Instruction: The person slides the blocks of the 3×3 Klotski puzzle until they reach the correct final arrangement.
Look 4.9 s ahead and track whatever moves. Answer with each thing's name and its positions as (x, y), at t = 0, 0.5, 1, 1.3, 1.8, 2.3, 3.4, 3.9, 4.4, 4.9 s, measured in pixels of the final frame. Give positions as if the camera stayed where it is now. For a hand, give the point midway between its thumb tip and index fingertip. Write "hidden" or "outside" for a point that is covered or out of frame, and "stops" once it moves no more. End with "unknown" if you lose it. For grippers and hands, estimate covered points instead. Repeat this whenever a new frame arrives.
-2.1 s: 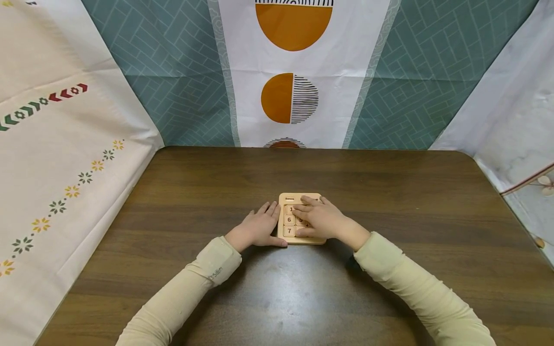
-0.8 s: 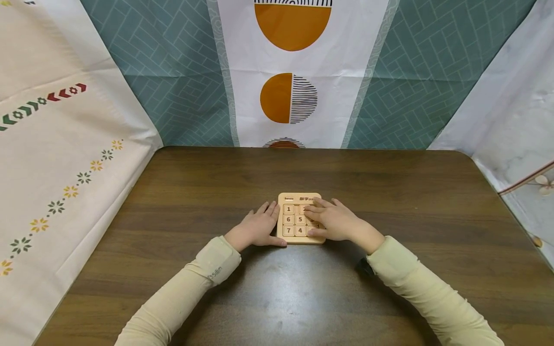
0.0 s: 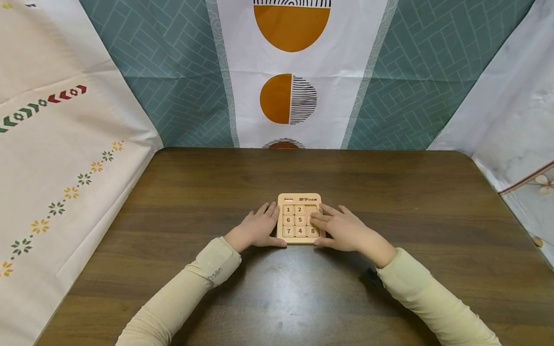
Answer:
wooden tile numbered 4: (300, 231) (300, 231) (300, 231) (300, 231) (300, 231) (300, 231) (300, 219) stops
wooden tile numbered 7: (288, 231) (288, 231) (288, 231) (288, 231) (288, 231) (288, 231) (288, 231) (288, 231) (299, 231) (301, 231)

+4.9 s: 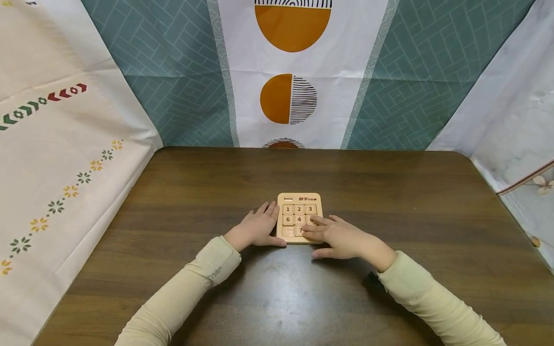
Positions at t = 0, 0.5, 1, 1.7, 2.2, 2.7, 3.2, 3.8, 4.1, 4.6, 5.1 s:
wooden tile numbered 4: (299, 219) (299, 219) (299, 219) (299, 219) (299, 217) (288, 217) stops
wooden tile numbered 8: (312, 230) (312, 230) (312, 230) (312, 230) (312, 230) (312, 230) (312, 230) (312, 229) (312, 228) (311, 217) (311, 217)
right hand: (304, 246) (290, 238) (288, 240) (296, 239) (300, 232) (293, 232) (310, 232) (304, 233) (312, 240) (310, 231) (303, 243)

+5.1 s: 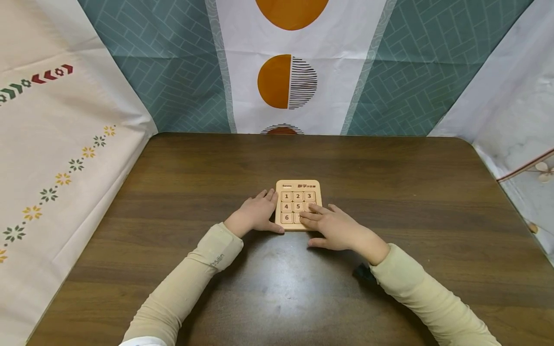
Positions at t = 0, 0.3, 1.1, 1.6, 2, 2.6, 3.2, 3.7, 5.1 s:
wooden tile numbered 4: (287, 207) (287, 207) (287, 207) (287, 207) (287, 208) (287, 218) stops
wooden tile numbered 5: (298, 207) (298, 207) (298, 207) (298, 207) (298, 207) (298, 207) (288, 206) stops
wooden tile numbered 6: (287, 217) (287, 217) (287, 217) (300, 217) hidden hidden hidden (298, 217) hidden
right hand: (301, 232) (309, 231) (291, 234) (302, 234) (285, 226) (289, 234) (289, 221) (295, 228) (289, 226)

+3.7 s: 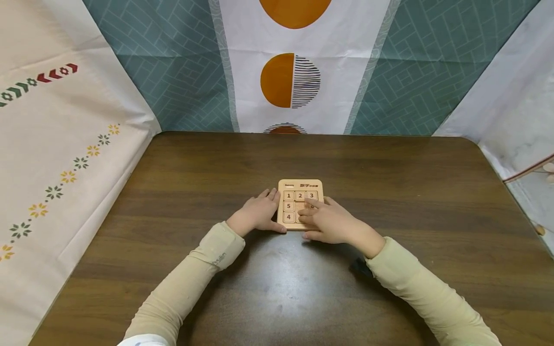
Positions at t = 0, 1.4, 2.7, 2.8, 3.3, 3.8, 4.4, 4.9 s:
wooden tile numbered 7: hidden hidden (313, 217) (313, 217) (302, 217) stops
right hand: (297, 228) (291, 226) (313, 225) (315, 227) (304, 229) (310, 224) (306, 227) unknown

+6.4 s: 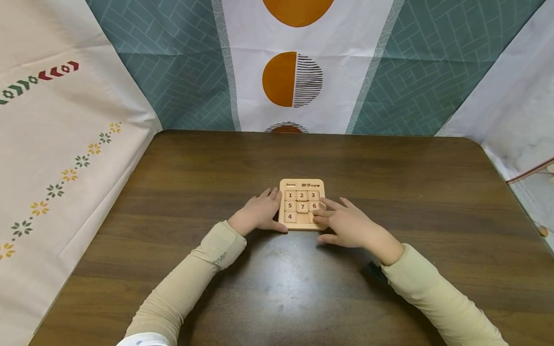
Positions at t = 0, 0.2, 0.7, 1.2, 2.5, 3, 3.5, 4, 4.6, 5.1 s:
wooden tile numbered 5: (290, 206) (290, 206) (290, 206) (290, 206) (290, 206) (290, 206) (291, 206) (301, 205) stops
wooden tile numbered 7: (302, 207) (302, 207) (302, 207) (302, 207) (303, 206) (314, 205) hidden hidden hidden hidden
wooden tile numbered 8: (314, 216) (314, 216) (303, 217) (301, 217) (303, 217) (303, 217) (303, 217) (303, 217) hidden hidden
right hand: (312, 230) (314, 234) (303, 234) (298, 235) (305, 218) (312, 220) (292, 219) (301, 220) (292, 231) unknown

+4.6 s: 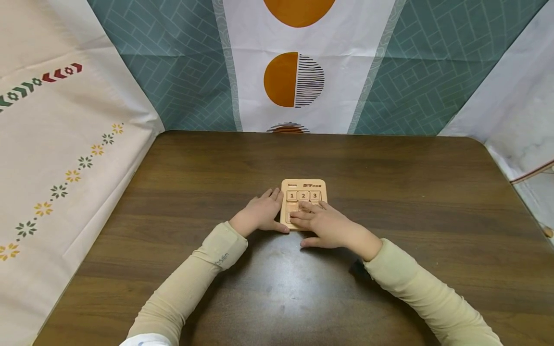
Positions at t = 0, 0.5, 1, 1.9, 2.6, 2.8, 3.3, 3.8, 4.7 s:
wooden tile numbered 5: (303, 206) (303, 206) (303, 206) (303, 206) (303, 206) (303, 206) (303, 206) (303, 206) (315, 207)
wooden tile numbered 8: hidden hidden (304, 218) (291, 217) stops

